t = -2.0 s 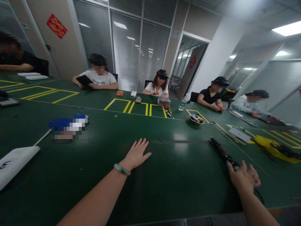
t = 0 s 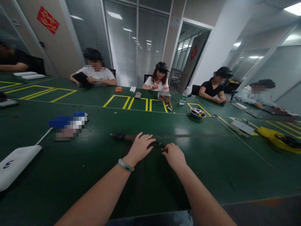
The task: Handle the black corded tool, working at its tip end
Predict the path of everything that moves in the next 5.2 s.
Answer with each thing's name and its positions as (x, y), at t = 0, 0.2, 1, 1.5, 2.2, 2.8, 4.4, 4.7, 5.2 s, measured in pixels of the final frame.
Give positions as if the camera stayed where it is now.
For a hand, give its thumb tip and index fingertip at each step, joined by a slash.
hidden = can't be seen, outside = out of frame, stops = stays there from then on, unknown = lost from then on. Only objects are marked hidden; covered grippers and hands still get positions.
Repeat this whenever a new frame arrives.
black corded electric screwdriver: (135, 139) (136, 140) (136, 139) (136, 139) (135, 139) (136, 139) (224, 148) stops
left hand: (152, 146)/(156, 140) (153, 146)/(157, 142) (154, 145)/(156, 144) (154, 145)/(156, 143) (154, 145)/(156, 143) (154, 145)/(157, 143) (152, 146)/(149, 136) (152, 146)/(149, 136) unknown
right hand: (164, 153)/(165, 151) (164, 149)/(164, 150) (165, 148)/(163, 147) (163, 149)/(164, 149) (159, 145)/(159, 146) (159, 143)/(157, 141) (232, 151)/(248, 150) (183, 138)/(190, 128) (132, 153)/(131, 140)

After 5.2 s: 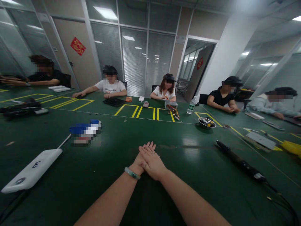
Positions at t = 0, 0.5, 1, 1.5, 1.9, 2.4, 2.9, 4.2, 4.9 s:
black corded electric screwdriver: (239, 161) (239, 161) (239, 161) (240, 162) (241, 162) (237, 160) (200, 147) (140, 152) (143, 151)
right hand: (140, 162)/(139, 148) (140, 163)/(139, 150) (214, 151)/(220, 146) unknown

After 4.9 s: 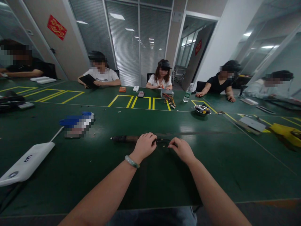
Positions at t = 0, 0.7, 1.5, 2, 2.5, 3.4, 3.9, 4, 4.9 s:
right hand: (170, 145)/(170, 145) (162, 142)/(161, 143) (161, 141)/(160, 141) (161, 143)/(161, 143) (162, 143)/(161, 143) (162, 140)/(162, 141) (162, 142)/(161, 143) stops

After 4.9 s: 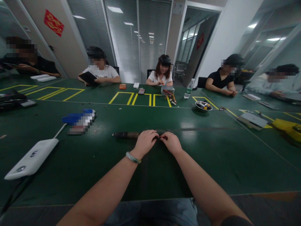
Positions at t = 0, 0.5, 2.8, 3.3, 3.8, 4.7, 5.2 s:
black corded electric screwdriver: (136, 135) (136, 135) (219, 143) stops
left hand: (156, 139)/(159, 137) (156, 139)/(159, 137) (154, 140)/(153, 131) (151, 142)/(152, 132) (151, 144)/(154, 134) (154, 140)/(153, 131) (154, 140)/(153, 131)

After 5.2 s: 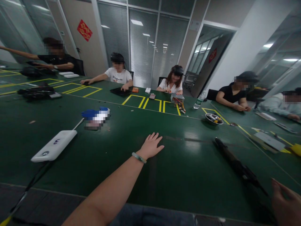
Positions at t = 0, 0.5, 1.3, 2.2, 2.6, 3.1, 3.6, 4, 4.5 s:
black corded electric screwdriver: (233, 159) (232, 157) (183, 135) (150, 138) (153, 138) stops
left hand: (164, 146)/(163, 137) (164, 146)/(163, 137) (165, 145)/(165, 131) (164, 146)/(166, 139) (165, 147)/(168, 140) (167, 146)/(169, 143) stops

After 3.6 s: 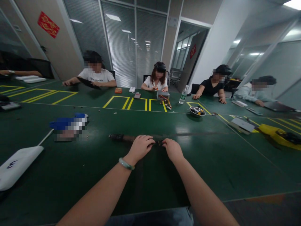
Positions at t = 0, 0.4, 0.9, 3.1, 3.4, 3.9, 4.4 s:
black corded electric screwdriver: (133, 139) (132, 139) (133, 139) hidden hidden (246, 149) (246, 149)
left hand: (152, 145)/(155, 143) (152, 145)/(155, 143) (152, 145)/(155, 143) (146, 144)/(149, 146) (148, 144)/(149, 136) (149, 146)/(148, 136) (144, 147)/(149, 138)

